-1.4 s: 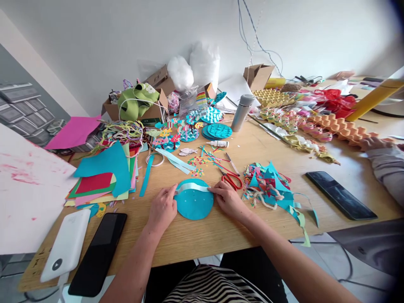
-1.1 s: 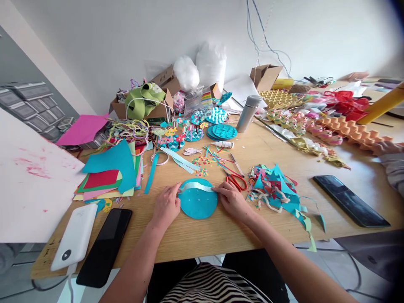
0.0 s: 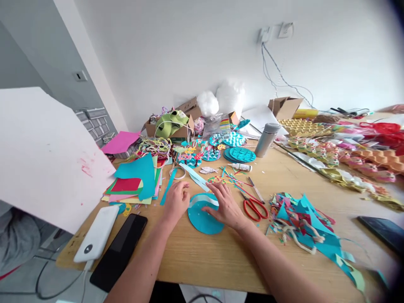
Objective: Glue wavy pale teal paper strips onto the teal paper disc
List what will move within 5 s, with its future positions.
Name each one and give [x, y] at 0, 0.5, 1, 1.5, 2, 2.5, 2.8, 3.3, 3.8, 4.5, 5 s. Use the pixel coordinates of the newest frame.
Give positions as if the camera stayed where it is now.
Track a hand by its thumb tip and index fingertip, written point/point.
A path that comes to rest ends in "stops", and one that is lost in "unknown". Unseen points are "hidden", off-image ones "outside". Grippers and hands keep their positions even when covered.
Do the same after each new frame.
left hand: [184, 194]/[191, 188] [193, 200]/[197, 199] [199, 201]/[202, 200] stops
right hand: [205, 206]/[205, 184] [214, 204]/[204, 186] [210, 204]/[205, 185] [215, 200]/[207, 184] [217, 202]/[209, 185] [212, 202]/[212, 194] [209, 203]/[208, 194] [216, 204]/[208, 197] [214, 204]/[208, 198] [219, 197]/[214, 190] [216, 198]/[213, 185]

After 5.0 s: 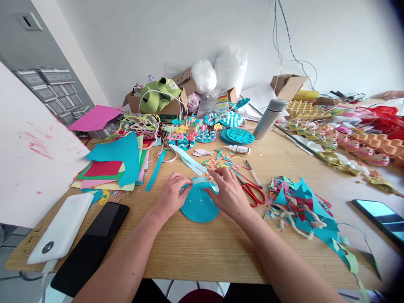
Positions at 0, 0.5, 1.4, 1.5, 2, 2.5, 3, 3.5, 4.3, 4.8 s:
pale teal paper strip: [199, 180] [197, 180] [198, 181] [198, 182] [199, 185] [198, 188] [198, 189] [200, 189] stops
left hand: [191, 185]/[196, 185] [191, 186]/[195, 186] [185, 184]/[190, 180] [181, 182]/[187, 178] [182, 183]/[189, 179] [184, 180]/[189, 179] [184, 181]/[190, 180] [187, 194]/[198, 192] [200, 200]/[203, 195] [202, 200]/[203, 195]
right hand: [210, 184]/[208, 169] [204, 192]/[201, 180] [205, 197]/[200, 182] [205, 198]/[200, 183] [192, 202]/[201, 186] [189, 205]/[200, 189] [188, 206]/[200, 191] [188, 206]/[200, 191] [195, 207]/[200, 190] [198, 206]/[200, 190]

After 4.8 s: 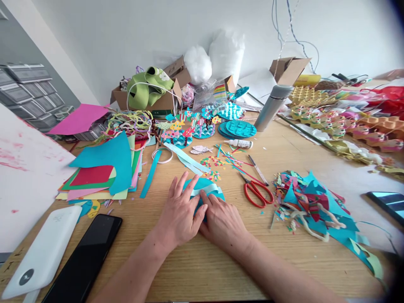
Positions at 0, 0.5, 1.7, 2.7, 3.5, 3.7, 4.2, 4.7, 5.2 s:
left hand: [204, 206]/[204, 199] [203, 205]/[203, 198] [182, 199]/[188, 183] [189, 194]/[195, 188] [188, 194]/[193, 188] [188, 193]/[193, 187] [188, 197]/[192, 181] [184, 192]/[195, 185] [183, 187]/[192, 184]
right hand: [199, 212]/[200, 193] [198, 211]/[198, 194] [191, 215]/[199, 193] stops

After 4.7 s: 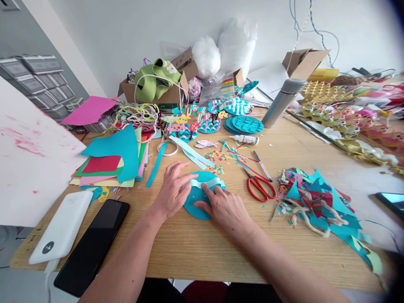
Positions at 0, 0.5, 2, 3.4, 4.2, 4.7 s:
left hand: [188, 182]/[199, 177] [188, 178]/[196, 175] [183, 173]/[188, 168] [205, 201]/[201, 184] [202, 201]/[198, 184] [202, 201]/[198, 186]
right hand: [195, 202]/[203, 185] [194, 203]/[203, 184] [227, 176]/[224, 164] [231, 167]/[224, 169] [231, 173]/[222, 170] [225, 190]/[213, 186]

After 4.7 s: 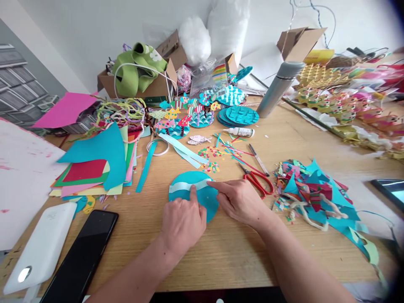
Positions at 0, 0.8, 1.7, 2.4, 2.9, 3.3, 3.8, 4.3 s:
right hand: [220, 192]/[208, 187] [217, 193]/[208, 189] [201, 201]/[206, 190] [199, 202]/[207, 192] [200, 201]/[206, 190] [198, 200]/[207, 192] [198, 204]/[206, 188] [199, 197]/[205, 188]

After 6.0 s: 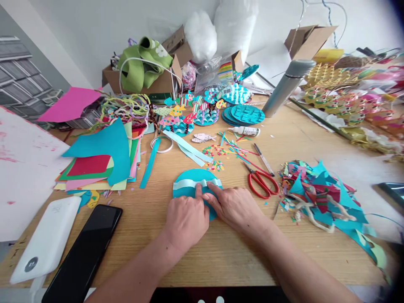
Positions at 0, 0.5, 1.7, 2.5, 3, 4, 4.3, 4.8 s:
left hand: [202, 203]/[197, 185] [195, 194]/[198, 178] [181, 188]/[184, 180] [182, 187]/[184, 183] [180, 185]/[184, 182] [177, 182]/[187, 187] [180, 180]/[188, 187] [181, 180]/[186, 191]
right hand: [204, 195]/[209, 187] [208, 188]/[209, 186] [182, 208]/[187, 187] [179, 210]/[187, 189] stops

